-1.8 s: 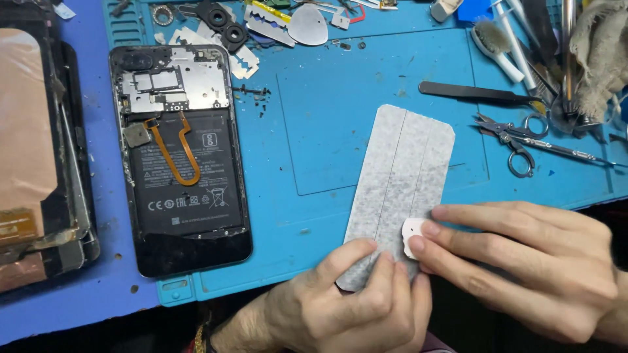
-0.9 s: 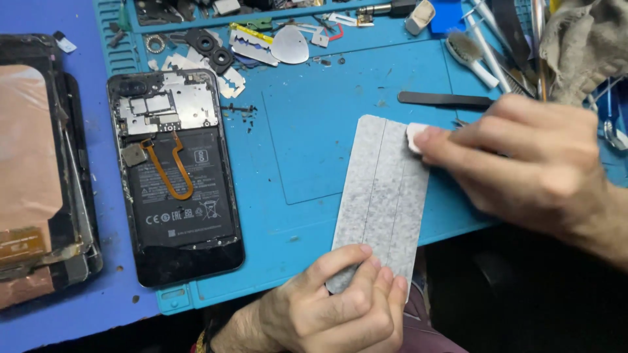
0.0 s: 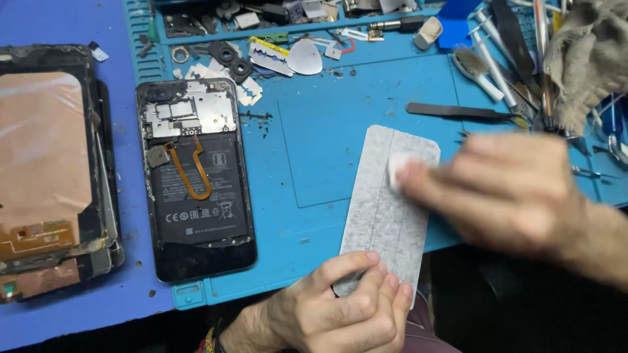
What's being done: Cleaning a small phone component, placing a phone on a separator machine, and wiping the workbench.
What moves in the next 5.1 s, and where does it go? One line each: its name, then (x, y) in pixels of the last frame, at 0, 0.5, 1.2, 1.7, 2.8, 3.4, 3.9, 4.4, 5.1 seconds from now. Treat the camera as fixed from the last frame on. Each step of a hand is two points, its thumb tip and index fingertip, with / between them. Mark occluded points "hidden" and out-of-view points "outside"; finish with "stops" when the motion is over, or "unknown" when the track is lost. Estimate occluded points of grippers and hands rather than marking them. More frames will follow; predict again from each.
phone panel with grey marbled side and black side: (387, 216) (386, 215) (385, 212) (380, 222) (384, 216) (386, 224) (391, 224) (390, 227) (426, 256)
small white camera cutout piece: (400, 171) (387, 141) (347, 247) (355, 197) (350, 226) (395, 196) (412, 250) (411, 289) (488, 176)
left hand: (405, 293)/(404, 292) (391, 299)/(393, 301) (382, 302)/(385, 305) (389, 292)/(384, 304) (392, 299)/(385, 308) (393, 310)/(393, 311) (380, 315)/(381, 316) (377, 317)/(378, 313) (415, 343)/(424, 340)
right hand: (412, 201)/(400, 178) (390, 186)/(383, 176) (376, 232)/(359, 208) (371, 202)/(359, 183) (375, 205)/(361, 190) (410, 228)/(396, 208) (432, 255)/(423, 237) (442, 268)/(425, 249) (534, 200)/(490, 166)

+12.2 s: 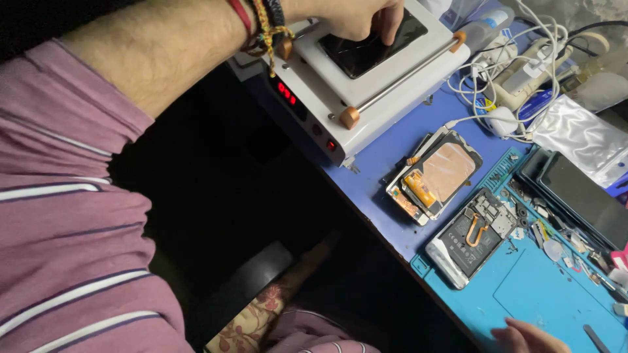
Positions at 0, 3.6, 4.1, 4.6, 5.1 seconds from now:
phone panel with grey marbled side and black side: (373, 47) (382, 39) (378, 37) (500, 36) hidden
left hand: (356, 19)/(384, 43) (401, 27)/(405, 21) (414, 15)/(398, 22) (482, 147)/(498, 114) outside

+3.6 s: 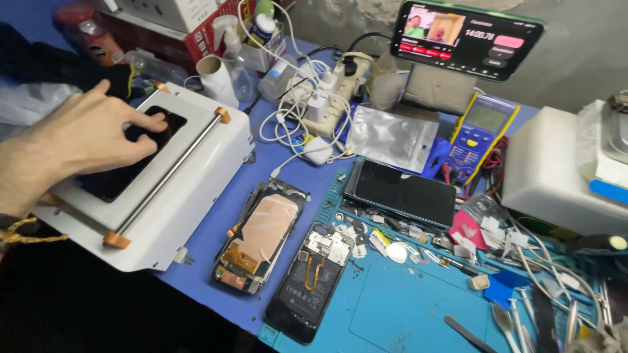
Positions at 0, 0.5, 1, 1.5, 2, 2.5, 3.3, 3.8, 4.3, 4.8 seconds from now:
left hand: (149, 138)/(171, 122) (157, 123)/(166, 124) (208, 237)/(214, 199) outside outside outside outside outside outside outside

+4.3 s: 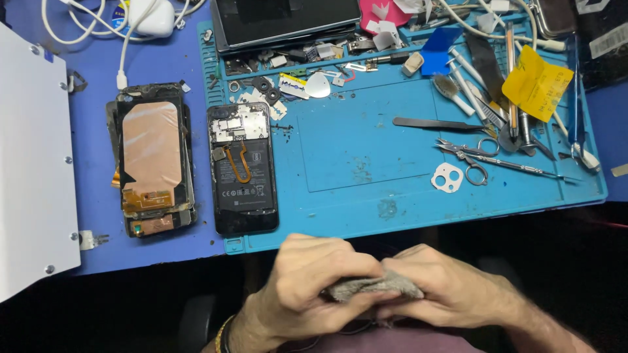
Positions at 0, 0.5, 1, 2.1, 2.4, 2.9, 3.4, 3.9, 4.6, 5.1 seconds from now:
small white camera cutout piece: (446, 177) (446, 177) (455, 177) (353, 143) (328, 134) (321, 123) stops
grey cloth rag: (375, 287) (434, 238) (591, 229) (546, 184) (546, 186) (545, 188) (532, 193) (533, 196) (542, 190) (488, 183)
small metal scissors: (467, 156) (467, 156) (467, 156) (467, 156) (467, 156) (467, 156) (467, 156) (482, 165) (530, 143) hidden
left hand: (388, 292)/(384, 269) (451, 293)/(447, 297) (456, 202)/(449, 192) (422, 206)/(414, 186) (325, 125)/(323, 117) (434, 140)/(436, 126) (556, 104)/(542, 115) (458, 154)/(462, 157) (515, 114)/(497, 121) (361, 247)/(365, 233)
right hand: (387, 328)/(374, 275) (461, 226)/(419, 227) outside/(580, 201) (522, 177)/(558, 162) (520, 177)/(556, 163) (527, 179)/(556, 167) (519, 183)/(552, 168) (518, 185)/(549, 170) (523, 183)/(560, 167) (508, 190)/(509, 157)

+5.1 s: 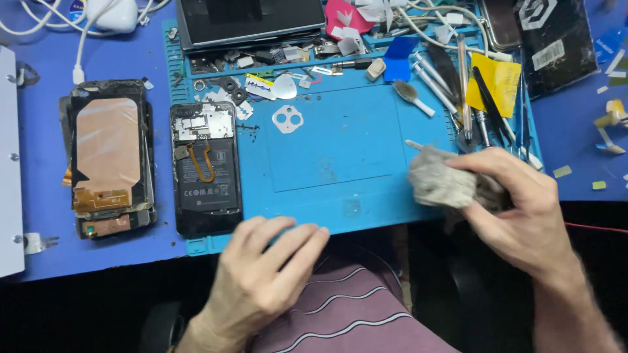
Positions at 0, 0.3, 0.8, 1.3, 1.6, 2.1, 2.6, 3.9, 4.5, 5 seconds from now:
grey cloth rag: (446, 181) (365, 114) (447, 229) outside (392, 118) (454, 305) (365, 117) outside outside (287, 238)
left hand: (319, 240)/(323, 227) (320, 258)/(338, 242) (331, 249)/(336, 246) (330, 249)/(330, 253) (329, 253)/(330, 256) (331, 249)/(332, 252) (330, 252)/(333, 253) (326, 249)/(332, 247) (327, 252)/(335, 248) (312, 262)/(326, 253)
right hand: (460, 186)/(460, 155) (384, 126)/(365, 90) (471, 247)/(444, 240) outside (423, 120)/(397, 101) (457, 294)/(424, 305) (391, 138)/(373, 111) (502, 264)/(509, 267) (590, 319)/(572, 319) (329, 236)/(289, 221)

